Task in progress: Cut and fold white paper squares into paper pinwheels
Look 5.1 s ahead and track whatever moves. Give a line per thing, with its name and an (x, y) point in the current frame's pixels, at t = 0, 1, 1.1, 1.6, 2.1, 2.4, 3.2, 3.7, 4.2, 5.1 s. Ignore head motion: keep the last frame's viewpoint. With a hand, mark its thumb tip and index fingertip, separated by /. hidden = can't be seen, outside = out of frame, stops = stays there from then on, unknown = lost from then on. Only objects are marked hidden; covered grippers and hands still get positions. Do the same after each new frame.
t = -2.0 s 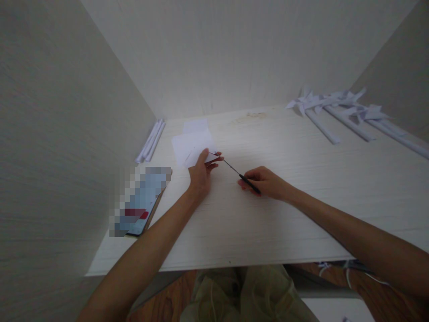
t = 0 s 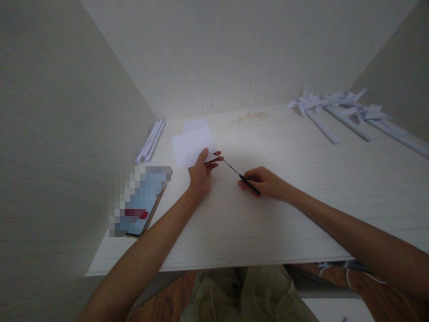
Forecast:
black-handled scissors: (240, 175) (240, 175) (242, 170) (284, 133) (297, 139) stops
white paper square with slits: (193, 147) (194, 148) (196, 148) (204, 149) (205, 149) (205, 149) (205, 148) (220, 150) (228, 154) (222, 151)
left hand: (209, 148)/(210, 150) (209, 149)/(212, 152) (211, 150)/(213, 152) (219, 152)/(220, 155) (219, 153)/(219, 154) (219, 153)/(220, 156) (219, 153)/(222, 156) (233, 160)/(234, 170) (237, 166)/(237, 177) (233, 161)/(231, 163)
right hand: (236, 184)/(250, 191) (236, 185)/(249, 190) (238, 180)/(246, 185) (284, 140)/(284, 139) (301, 144)/(303, 140) (302, 146)/(301, 142) (304, 140)/(306, 134) (247, 160)/(246, 175) (238, 177)/(243, 183) (251, 153)/(249, 169)

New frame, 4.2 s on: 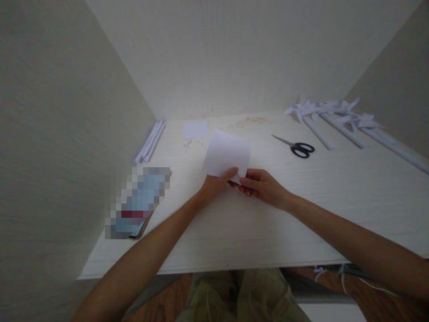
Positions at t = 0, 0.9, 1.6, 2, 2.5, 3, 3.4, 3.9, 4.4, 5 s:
white paper square with slits: (228, 157) (222, 153) (232, 157) (227, 156) (228, 161) (235, 157) (235, 164) (236, 158) stops
left hand: (237, 169)/(237, 180) (233, 163)/(231, 166) (239, 171)/(237, 177) (237, 167)/(236, 175) (237, 164)/(235, 170) (215, 158)/(215, 153) (228, 160)/(228, 163) (238, 168)/(233, 170) (241, 170)/(239, 178) (240, 170)/(237, 180)
right hand: (238, 180)/(242, 185) (250, 156)/(248, 172) (239, 179)/(246, 184) (243, 167)/(246, 181) (241, 175)/(247, 181) (242, 172)/(244, 178) (250, 170)/(252, 174) (257, 158)/(248, 173) (240, 174)/(241, 187) (240, 179)/(243, 185)

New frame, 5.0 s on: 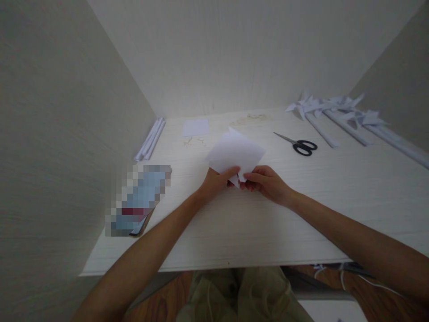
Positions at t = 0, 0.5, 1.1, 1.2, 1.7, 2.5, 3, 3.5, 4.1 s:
left hand: (241, 168)/(238, 178) (240, 167)/(237, 176) (240, 167)/(237, 177) (240, 167)/(236, 177) (240, 168)/(237, 176) (241, 168)/(235, 172) (240, 167)/(236, 170) (242, 169)/(236, 173) (240, 166)/(233, 173)
right hand: (241, 177)/(244, 183) (241, 176)/(242, 184) (240, 177)/(243, 184) (240, 178)/(242, 185) (238, 179)/(241, 187) (238, 189)/(236, 184) (237, 185)/(236, 183) stops

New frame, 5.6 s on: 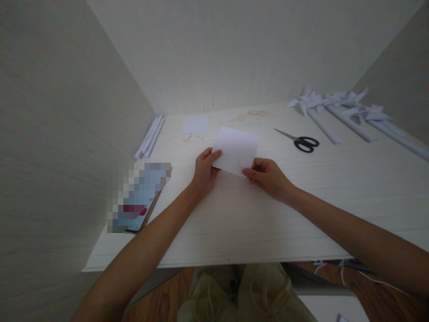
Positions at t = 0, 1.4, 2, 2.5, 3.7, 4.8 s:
left hand: (224, 152)/(221, 151) (235, 158)/(233, 158) (235, 159)/(232, 156) (234, 159)/(231, 149) (236, 160)/(233, 151) (238, 162)/(235, 156)
right hand: (242, 171)/(251, 175) (239, 171)/(241, 182) (239, 176)/(240, 181) (237, 185)/(238, 182) (235, 183)/(237, 184) (235, 179)/(244, 185)

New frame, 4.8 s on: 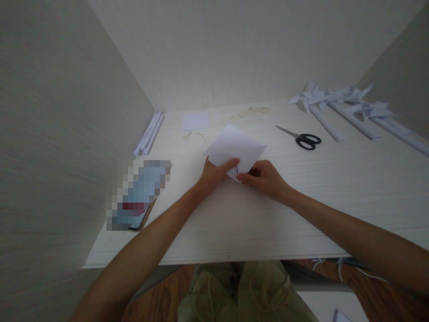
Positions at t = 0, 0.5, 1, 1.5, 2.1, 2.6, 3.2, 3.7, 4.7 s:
left hand: (239, 159)/(236, 153) (238, 158)/(234, 152) (238, 158)/(235, 152) (235, 155)/(233, 152) (229, 151)/(226, 153) (240, 164)/(239, 153) (239, 158)/(236, 159) (240, 159)/(236, 160) (238, 159)/(234, 156)
right hand: (236, 177)/(244, 183) (235, 178)/(242, 182) (235, 179)/(240, 180) (237, 178)/(243, 179) (245, 167)/(248, 168) (254, 157)/(256, 156) (244, 160)/(247, 173) (242, 167)/(245, 175) (239, 177)/(241, 178)

